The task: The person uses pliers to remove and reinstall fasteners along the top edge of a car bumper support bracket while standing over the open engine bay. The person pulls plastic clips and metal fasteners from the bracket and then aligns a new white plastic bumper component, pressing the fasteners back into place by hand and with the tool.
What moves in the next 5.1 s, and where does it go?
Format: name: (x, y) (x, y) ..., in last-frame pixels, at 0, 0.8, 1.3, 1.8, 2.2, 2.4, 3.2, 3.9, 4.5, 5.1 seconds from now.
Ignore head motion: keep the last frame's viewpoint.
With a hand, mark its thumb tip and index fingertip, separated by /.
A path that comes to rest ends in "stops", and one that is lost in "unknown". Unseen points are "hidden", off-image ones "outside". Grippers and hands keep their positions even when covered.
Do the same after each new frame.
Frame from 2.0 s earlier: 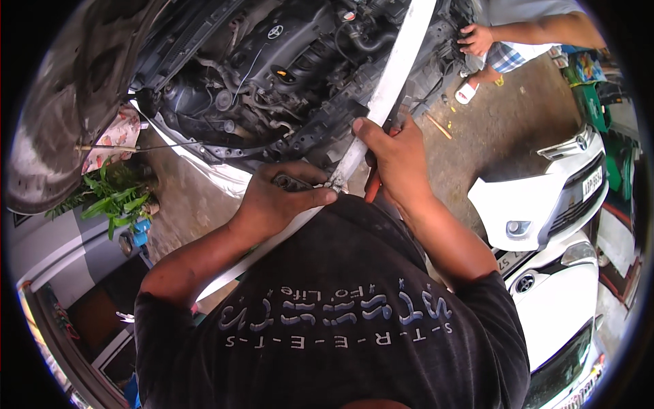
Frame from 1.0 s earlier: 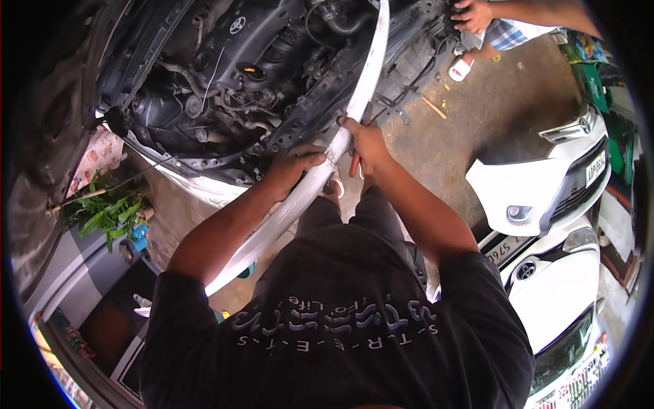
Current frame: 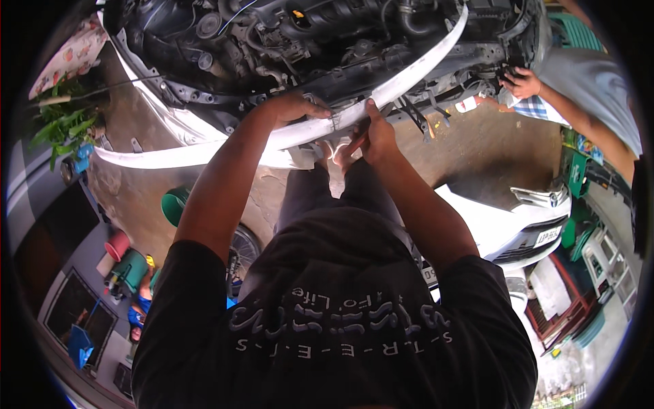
long curved white bumper trim: (336, 121) (333, 120) (334, 118) (313, 134) (344, 110) (347, 106) (343, 103) (342, 109) (345, 110) (348, 111)
red-handled pliers: (358, 139) (394, 107) (346, 96) (323, 118) (354, 94) (353, 88) (351, 82) (363, 88) (359, 64) (348, 88)
left hand: (330, 117)/(331, 114) (327, 113)/(331, 110) (331, 113)/(333, 110) (310, 130)/(308, 127) (339, 105)/(337, 105) (344, 101)/(343, 101) (314, 115)/(310, 119) (323, 111)/(336, 99) (338, 114)/(337, 104) (341, 115)/(341, 105)
right hand: (371, 102)/(361, 113) (402, 115)/(392, 106) (352, 110)/(356, 97) (333, 125)/(337, 116) (357, 105)/(362, 96) (356, 101)/(361, 91) (348, 99)/(356, 89) (342, 98)/(349, 95) (373, 74)/(356, 74) (352, 68)/(341, 81)

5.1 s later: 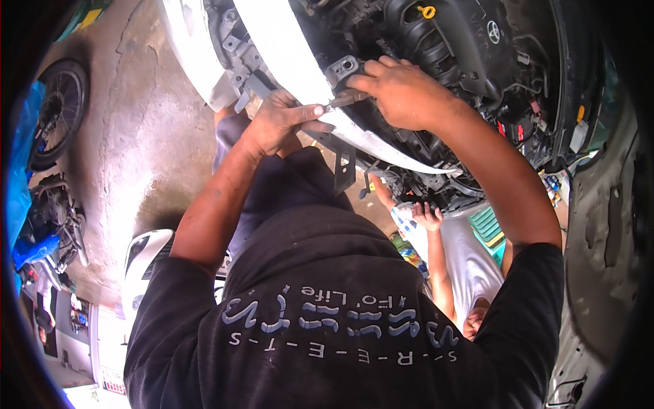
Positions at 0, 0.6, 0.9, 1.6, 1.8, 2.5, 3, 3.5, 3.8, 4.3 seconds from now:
long curved white bumper trim: (327, 111) (332, 117) (335, 117) (335, 115) (336, 116) (333, 116) (337, 119) (322, 121) (309, 131) (315, 127)
red-handled pliers: (354, 96) (358, 99) (365, 101) (363, 103) (365, 104) (362, 105) (367, 95) (362, 91) (395, 85) (378, 58)
left hand: (320, 108)/(327, 98) (324, 115)/(330, 104) (328, 116)/(331, 108) (330, 116)/(332, 106) (331, 114)/(333, 105) (329, 115)/(330, 105) (331, 123)/(332, 116) (324, 126)/(325, 112) (308, 140)/(307, 115) (322, 130)/(318, 108)
right hand: (384, 94)/(357, 83) (371, 101)/(378, 92) (392, 100)/(378, 88) (398, 106)/(380, 102) (399, 105)/(378, 102) (389, 108)/(380, 106) (399, 99)/(378, 91) (394, 107)/(369, 78) (410, 89)/(398, 67) (357, 90)/(352, 70)

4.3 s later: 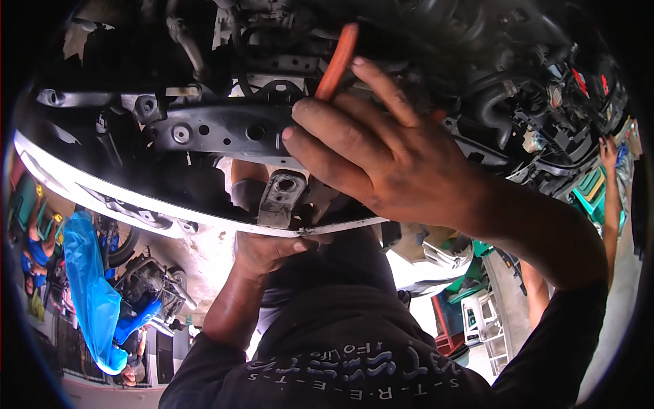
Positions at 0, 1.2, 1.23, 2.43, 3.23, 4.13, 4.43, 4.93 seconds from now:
long curved white bumper trim: (300, 232) (307, 221) (307, 222) (314, 221) (322, 221) (322, 206) (327, 206) (331, 205)
red-handled pliers: (333, 82) (338, 85) (339, 85) (337, 191) (405, 190) (374, 189) (354, 188) (359, 185)
left hand: (305, 243)/(303, 189) (305, 237)/(314, 194) (306, 237)/(315, 193) (310, 237)/(317, 187) (319, 234)/(319, 186) (317, 210)/(323, 197) (323, 210)/(328, 197) (325, 210)/(327, 193)
right hand: (327, 160)/(296, 139) (320, 150)/(313, 139) (320, 150)/(314, 138) (337, 152)/(331, 139) (461, 186)/(440, 162) (436, 187)/(397, 154) (412, 177)/(373, 149) (399, 176)/(377, 150)

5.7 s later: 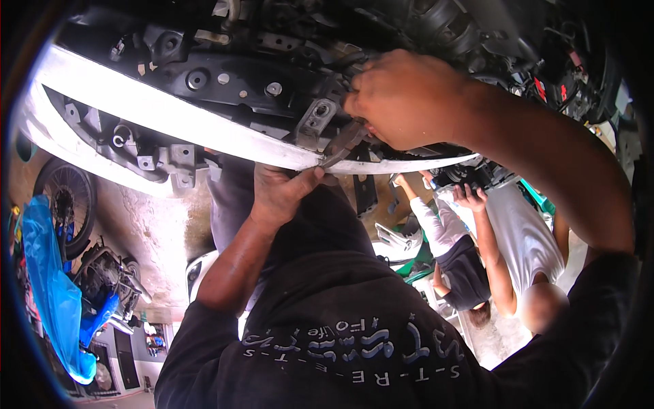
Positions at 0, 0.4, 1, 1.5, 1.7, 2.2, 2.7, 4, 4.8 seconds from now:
long curved white bumper trim: (321, 164) (322, 164) (323, 159) (326, 165) (320, 183) (306, 189) (307, 183) (337, 173) (336, 170)
red-handled pliers: (352, 136) (360, 134) (360, 123) (377, 118) (368, 125) (358, 136) (350, 137) (354, 136) (361, 136)
left hand: (321, 171)/(323, 161) (321, 170)/(324, 160) (321, 169)/(323, 159) (327, 175)/(323, 161) (322, 186)/(314, 156) (312, 193)/(301, 151) (313, 189)/(297, 143) (327, 184)/(326, 163) (327, 181)/(325, 158)
right hand: (379, 127)/(369, 108) (378, 129)/(380, 99) (390, 118)/(389, 94) (406, 108)/(389, 72) (391, 110)/(372, 65) (355, 121)/(360, 78) (358, 93)/(367, 89) (374, 130)/(328, 89) (386, 135)/(366, 110)

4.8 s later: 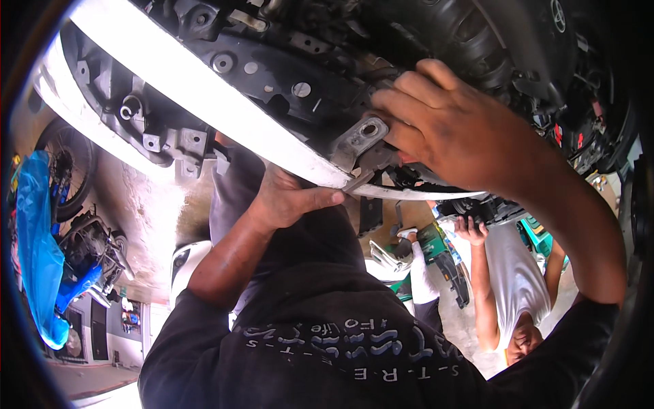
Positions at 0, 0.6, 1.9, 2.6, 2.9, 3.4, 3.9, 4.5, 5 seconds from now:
long curved white bumper trim: (349, 186) (351, 185) (354, 180) (355, 173) (351, 174) (341, 162) (331, 139) (370, 180) (417, 180)
red-handled pliers: (383, 155) (387, 159) (397, 158) (402, 148) (396, 146) (464, 174) (338, 281) (295, 300) (275, 307)
left hand: (339, 195)/(340, 172) (343, 197)/(346, 168) (349, 190)/(345, 152) (349, 185)/(348, 162) (344, 184)/(342, 159) (336, 158)/(337, 138) (333, 124)/(324, 111) (358, 133)/(378, 127) (395, 128)/(420, 124)
right hand: (409, 159)/(393, 130) (413, 156)/(393, 110) (421, 156)/(403, 124) (427, 153)/(426, 126) (441, 140)/(417, 118) (470, 212)/(484, 175) (332, 296)/(337, 286) (286, 314)/(291, 304) (265, 315)/(273, 306)

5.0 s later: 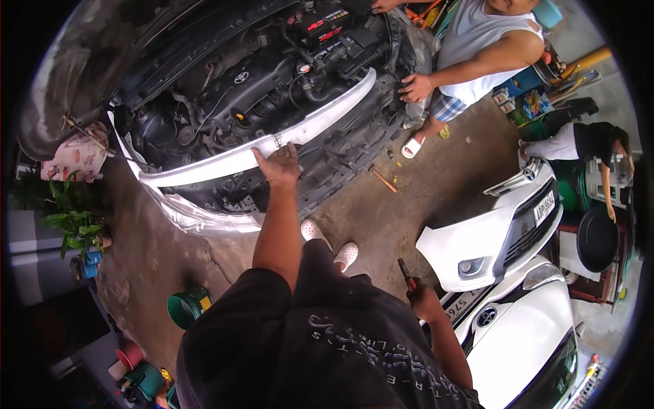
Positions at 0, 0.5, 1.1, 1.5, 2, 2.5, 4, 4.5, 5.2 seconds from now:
long curved white bumper trim: (278, 141) (282, 161) (290, 166) (290, 166) (287, 167) (287, 168) (282, 163) stops
red-handled pliers: (410, 279) (409, 293) (357, 276) (358, 276) (350, 282) (347, 282) (347, 276) (353, 257) (322, 230)
thin metal wire: (207, 116) (207, 116) (207, 116) (207, 116) (207, 116) (207, 116) (217, 107) (213, 107) (221, 208)
left hand: (251, 149)/(271, 138) (275, 157)/(289, 154) (298, 185)/(300, 188) (219, 132)/(215, 130) (279, 162)/(277, 156) (285, 170)/(283, 165) (205, 126)/(200, 123) (225, 141)/(227, 143) (280, 247)/(278, 233)
right hand: (409, 293)/(410, 281) (403, 308)/(409, 296) (355, 291)/(360, 279) (349, 288)/(361, 281) (347, 292)/(355, 287) (342, 294)/(351, 289) (342, 288)/(350, 281) (343, 267)/(347, 261) (311, 238)/(316, 238)

